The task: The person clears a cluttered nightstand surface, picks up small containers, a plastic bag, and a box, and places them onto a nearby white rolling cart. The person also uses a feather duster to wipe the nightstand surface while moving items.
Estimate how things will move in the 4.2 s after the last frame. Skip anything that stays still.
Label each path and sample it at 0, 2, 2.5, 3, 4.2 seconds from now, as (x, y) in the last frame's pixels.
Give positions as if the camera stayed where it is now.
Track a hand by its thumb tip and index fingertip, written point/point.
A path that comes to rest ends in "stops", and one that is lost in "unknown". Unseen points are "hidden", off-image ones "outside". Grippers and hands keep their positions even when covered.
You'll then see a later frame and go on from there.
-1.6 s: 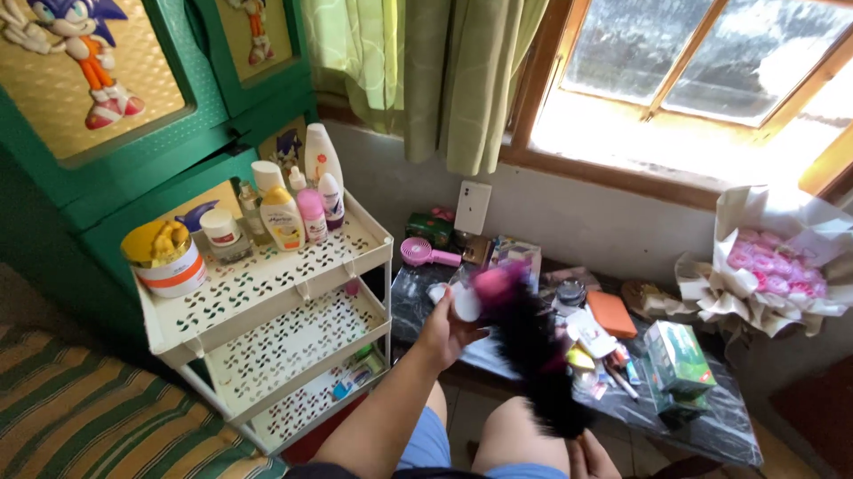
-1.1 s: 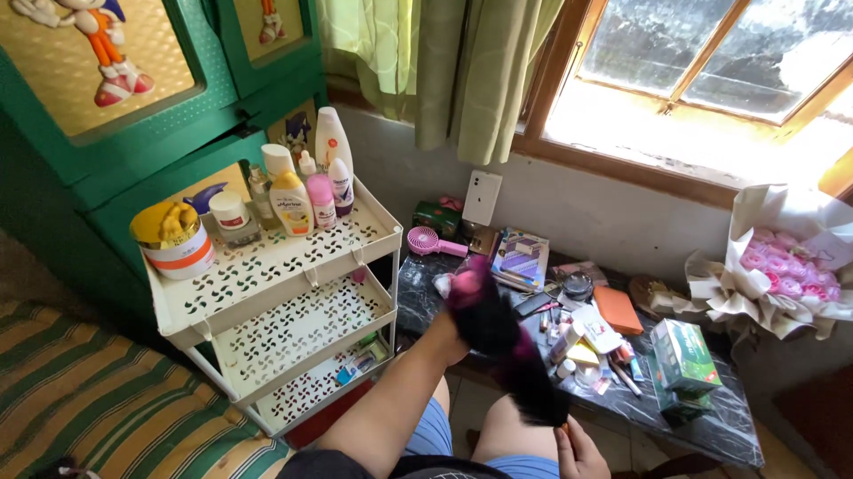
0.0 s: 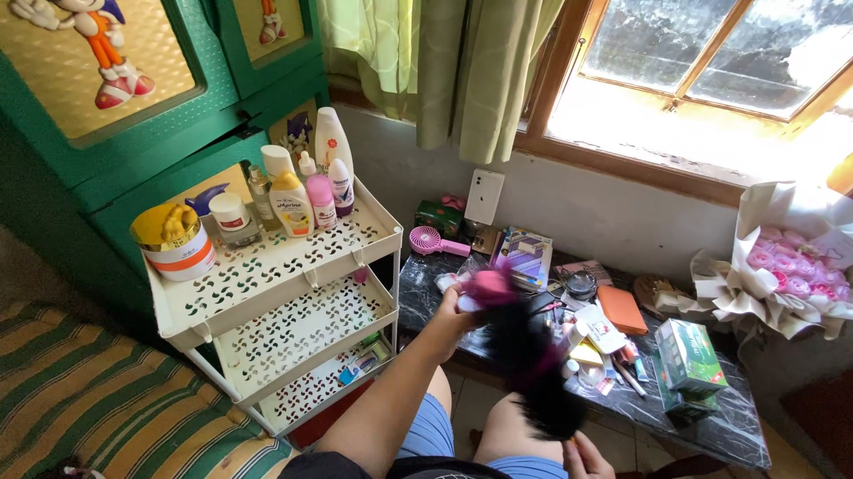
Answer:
black and pink feather duster: (522, 349) hidden hidden (575, 331) (533, 340)
small white cream jar: (467, 302) (243, 255) (239, 255) (235, 262) (235, 262)
left hand: (483, 313)/(472, 284) (239, 247)/(241, 231) (232, 247)/(236, 235) (440, 325)/(430, 306) (494, 292)/(495, 293)

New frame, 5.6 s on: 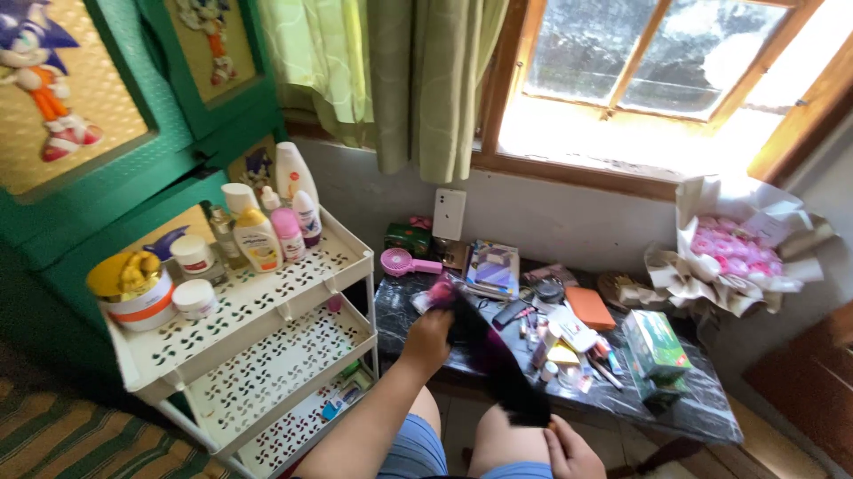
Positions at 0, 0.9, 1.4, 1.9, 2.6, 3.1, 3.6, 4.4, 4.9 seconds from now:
black and pink feather duster: (490, 351) hidden hidden hidden (530, 363) (500, 352) (475, 296) hidden hidden
small metal scissors: hidden (307, 263) (313, 250) (327, 253) stops
clear plastic bag with red zip strip: (426, 301) (426, 301) (426, 301) (426, 301) (426, 301) (435, 288) (483, 317) (488, 352) (489, 373)
left hand: (453, 325)/(454, 317) (322, 254)/(318, 258) (301, 259)/(296, 263) (320, 252)/(300, 241) (459, 366)/(452, 353) (443, 341)/(433, 315) (458, 391)/(463, 364) (461, 353)/(460, 342) (443, 342)/(454, 349)

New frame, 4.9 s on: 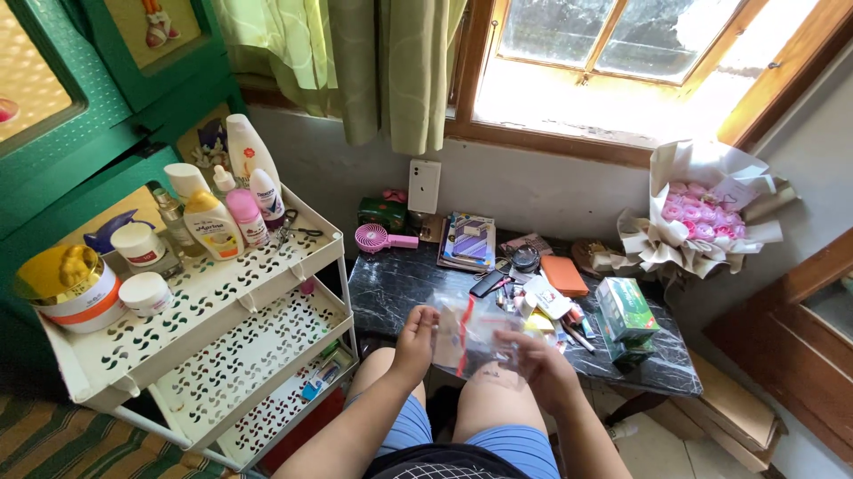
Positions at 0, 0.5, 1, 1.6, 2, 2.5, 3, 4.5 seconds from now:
clear plastic bag with red zip strip: (475, 339) (480, 349) (485, 353) (492, 359) (489, 354) (492, 341) (475, 361) (480, 305)
left hand: (428, 312)/(439, 318) (441, 322)/(452, 327) (453, 333)/(457, 325) (474, 364)/(469, 337) (455, 345)/(463, 339) (451, 333)/(436, 320) (452, 341)/(451, 344) (414, 316)/(431, 317)
right hand: (529, 351)/(507, 337) (492, 365)/(492, 353) (493, 372)/(493, 370) (497, 362)/(486, 357) (516, 369)/(498, 346) (525, 341)/(510, 335) (527, 337)/(500, 336) (491, 358)/(492, 333)

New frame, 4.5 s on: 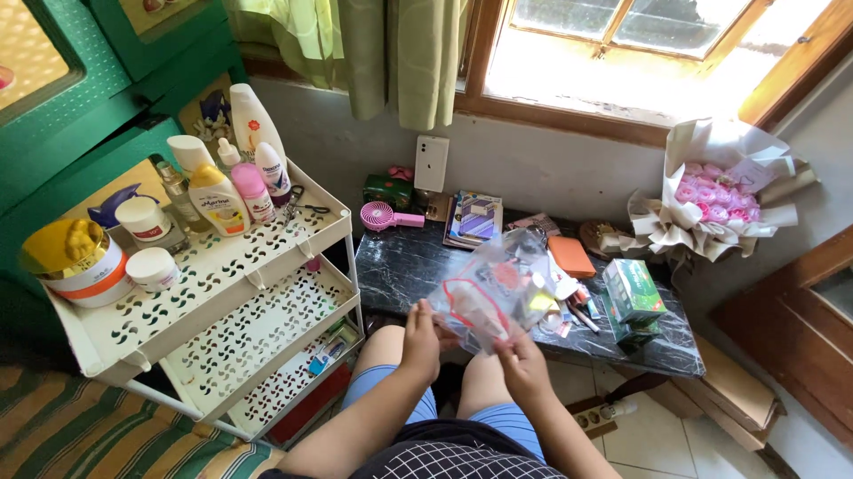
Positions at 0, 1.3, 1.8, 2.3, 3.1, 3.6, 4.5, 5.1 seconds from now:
clear plastic bag with red zip strip: (488, 293) (515, 273) (472, 288) (476, 357) (480, 320) (466, 356) (397, 336) (312, 300)
left hand: (419, 302)/(436, 303) (443, 317)/(447, 329) (442, 309)/(451, 303) (496, 361)/(482, 295) (453, 323)/(448, 303) (419, 325)/(432, 322) (376, 323)/(374, 314) (292, 286)/(278, 278)
right hand: (496, 345)/(497, 320) (555, 344)/(565, 320) (537, 348)/(549, 312) (497, 356)/(490, 339) (520, 344)/(513, 341) (526, 352)/(515, 345) (427, 340)/(422, 320) (440, 344)/(429, 340)

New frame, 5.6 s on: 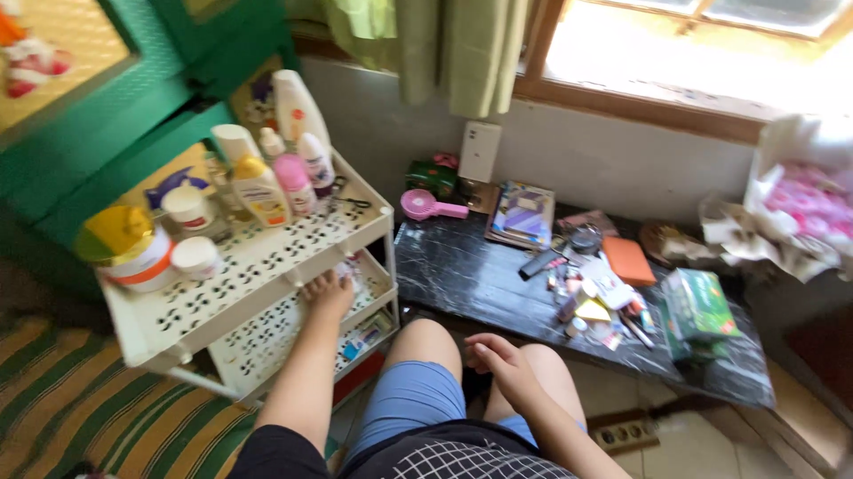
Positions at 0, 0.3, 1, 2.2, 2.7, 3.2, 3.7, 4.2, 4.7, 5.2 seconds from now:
black and pink feather duster: hidden hidden hidden hidden hidden hidden (458, 279) (537, 198) (542, 210) (551, 204)
clear plastic bag with red zip strip: (346, 275) (336, 271) (332, 262) stops
lotion bottle with yellow cap: (260, 192) (260, 192) (260, 192) (260, 192) (260, 192) (260, 192) (260, 192) (280, 209) (267, 190) (252, 167)
left hand: (348, 275)/(328, 265) (344, 273)/(322, 257) (474, 333)/(475, 323) (522, 288)/(526, 290) unknown
right hand: (477, 348)/(467, 342) (481, 351)/(468, 346) (589, 336)/(577, 328) unknown

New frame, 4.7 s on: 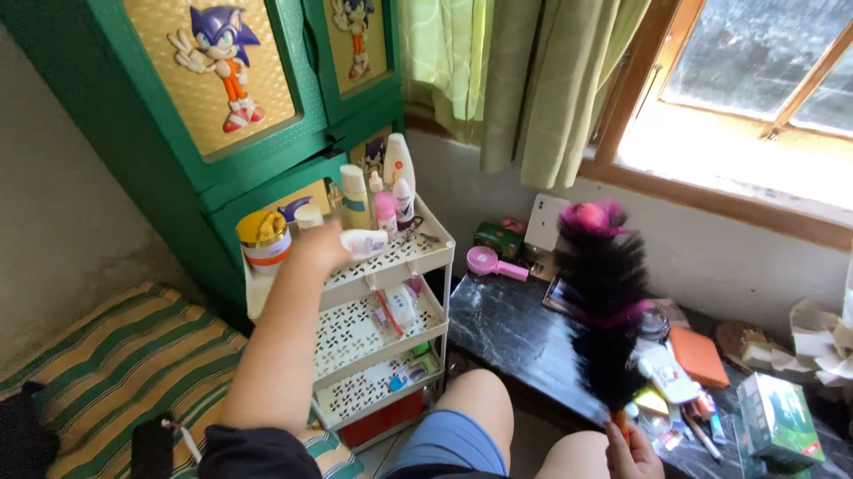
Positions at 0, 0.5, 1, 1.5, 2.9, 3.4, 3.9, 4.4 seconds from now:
black and pink feather duster: (604, 306) (614, 301) (599, 303) (637, 306) (577, 346) (579, 353) (626, 347) (610, 343)
lotion bottle with yellow cap: (360, 243) (353, 224) (356, 223) (349, 218) stops
slim purple bottle with pale cap: hidden hidden hidden hidden (534, 326) (532, 331) (517, 336) (510, 340)
left hand: (348, 251)/(336, 233) (352, 217)/(348, 200) (345, 210)/(333, 198) (470, 272)/(456, 233) (557, 340)/(553, 315) (522, 301)/(541, 304) (513, 295)/(539, 305) (510, 306)/(540, 307)
right hand: (611, 425)/(607, 424) (615, 420)/(611, 420) (608, 420)/(604, 419) (629, 429)/(618, 424) (637, 465)/(639, 460) (620, 468)/(624, 460) (633, 463)/(637, 460) (625, 463)/(629, 459)

